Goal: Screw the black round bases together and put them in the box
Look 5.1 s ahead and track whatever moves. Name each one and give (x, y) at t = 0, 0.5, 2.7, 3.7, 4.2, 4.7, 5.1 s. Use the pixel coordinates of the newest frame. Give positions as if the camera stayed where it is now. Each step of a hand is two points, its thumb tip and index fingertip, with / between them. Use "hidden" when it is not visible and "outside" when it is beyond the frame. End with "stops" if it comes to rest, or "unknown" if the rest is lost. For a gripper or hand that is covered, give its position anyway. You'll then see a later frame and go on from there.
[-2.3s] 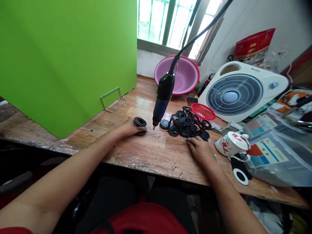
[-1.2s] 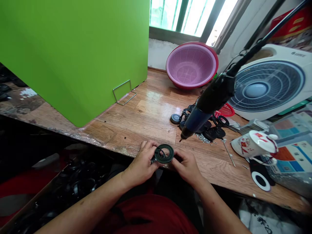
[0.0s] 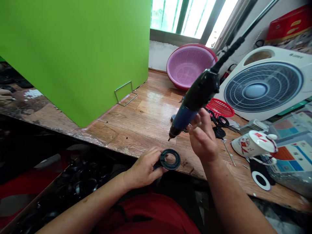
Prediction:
black and blue electric screwdriver: (194, 103) (220, 147) hidden (185, 93) stops
black round base with ring: (169, 161) (148, 167) hidden hidden hidden hidden hidden
black round base with ring: (174, 118) (174, 118) (174, 118) (174, 118) (176, 118) (164, 127) (168, 154)
left hand: (167, 168)/(171, 162) (155, 152)/(159, 152) unknown
right hand: (194, 129)/(191, 111) (196, 157)/(196, 125) unknown

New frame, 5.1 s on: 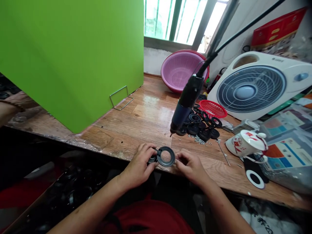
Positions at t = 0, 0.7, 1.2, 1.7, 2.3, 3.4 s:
black and blue electric screwdriver: (186, 104) (186, 104) (186, 104) (186, 104) (186, 104) (209, 140)
black round base with ring: (163, 157) (167, 167) (165, 170) (164, 169) (164, 169) (142, 169)
left hand: (156, 163)/(161, 158) (158, 167)/(163, 160) (157, 169)/(162, 159) (157, 169)/(162, 159) (157, 168)/(161, 159) (147, 155)/(144, 163)
right hand: (175, 161)/(175, 163) (165, 164)/(165, 165) (164, 166)/(160, 164) (163, 166)/(160, 164) (164, 166)/(160, 165) (163, 160)/(168, 131)

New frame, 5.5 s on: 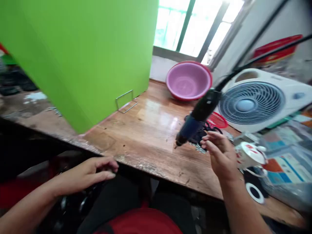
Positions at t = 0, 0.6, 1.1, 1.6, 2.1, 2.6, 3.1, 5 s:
black round base with ring: hidden (189, 135) (171, 135) (164, 163) (162, 163) (163, 161) (168, 166) hidden
left hand: (112, 174)/(115, 173) (184, 143)/(187, 131) (169, 143)/(166, 136) (164, 169)/(161, 162) (163, 169)/(163, 160) (165, 171)/(164, 161) (166, 175)/(169, 168) outside
right hand: (208, 144)/(210, 135) (200, 151)/(197, 151) (200, 154)/(197, 154) (172, 166)/(169, 165) (170, 166)/(166, 165) (170, 165)/(168, 168) (174, 165)/(173, 168) unknown

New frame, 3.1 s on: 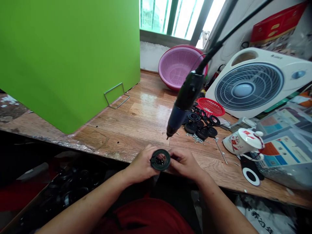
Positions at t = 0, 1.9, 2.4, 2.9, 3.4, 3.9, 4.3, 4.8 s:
black and blue electric screwdriver: (185, 104) hidden hidden (170, 96) stops
black round base with ring: (191, 127) hidden hidden hidden (193, 125) (197, 127) (161, 164) (161, 164)
left hand: (161, 167)/(164, 160) outside (52, 220)/(50, 217) (160, 188)/(167, 177) (200, 134)/(188, 123) (199, 140)/(195, 128) (158, 176)/(165, 160) (161, 167)/(165, 159)

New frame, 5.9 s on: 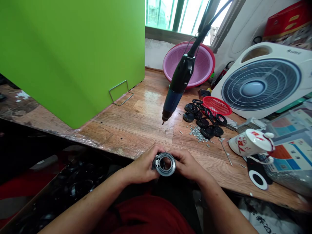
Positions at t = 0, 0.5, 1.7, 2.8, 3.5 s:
black and blue electric screwdriver: (178, 86) (178, 86) (178, 86) (214, 131) (215, 169)
black round base with ring: (164, 164) (164, 164) (157, 167) (142, 164) (145, 168)
left hand: (162, 172)/(167, 157) (160, 172)/(167, 163) (153, 169)/(158, 160) (147, 150)/(150, 152) (151, 155)/(153, 154)
right hand: (167, 160)/(165, 164) (189, 131)/(189, 119) (162, 161)/(157, 162) (166, 150)/(172, 116) (162, 187)/(171, 148)

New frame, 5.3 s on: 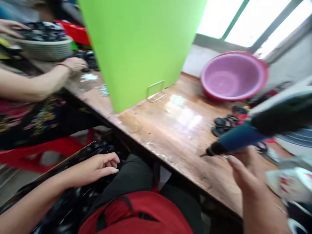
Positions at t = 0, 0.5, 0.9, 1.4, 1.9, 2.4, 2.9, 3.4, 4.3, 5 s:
black round base with ring: hidden (253, 152) (252, 149) (186, 162) (187, 158) (192, 159) (194, 160) (195, 162) stops
left hand: (118, 169)/(119, 167) (186, 162)/(186, 160) (181, 164)/(184, 160) (178, 165)/(183, 154) (178, 162)/(182, 155) (186, 164)/(192, 159) (185, 163)/(192, 158) (188, 164)/(194, 159) (185, 166)/(193, 160) (184, 165)/(193, 160)

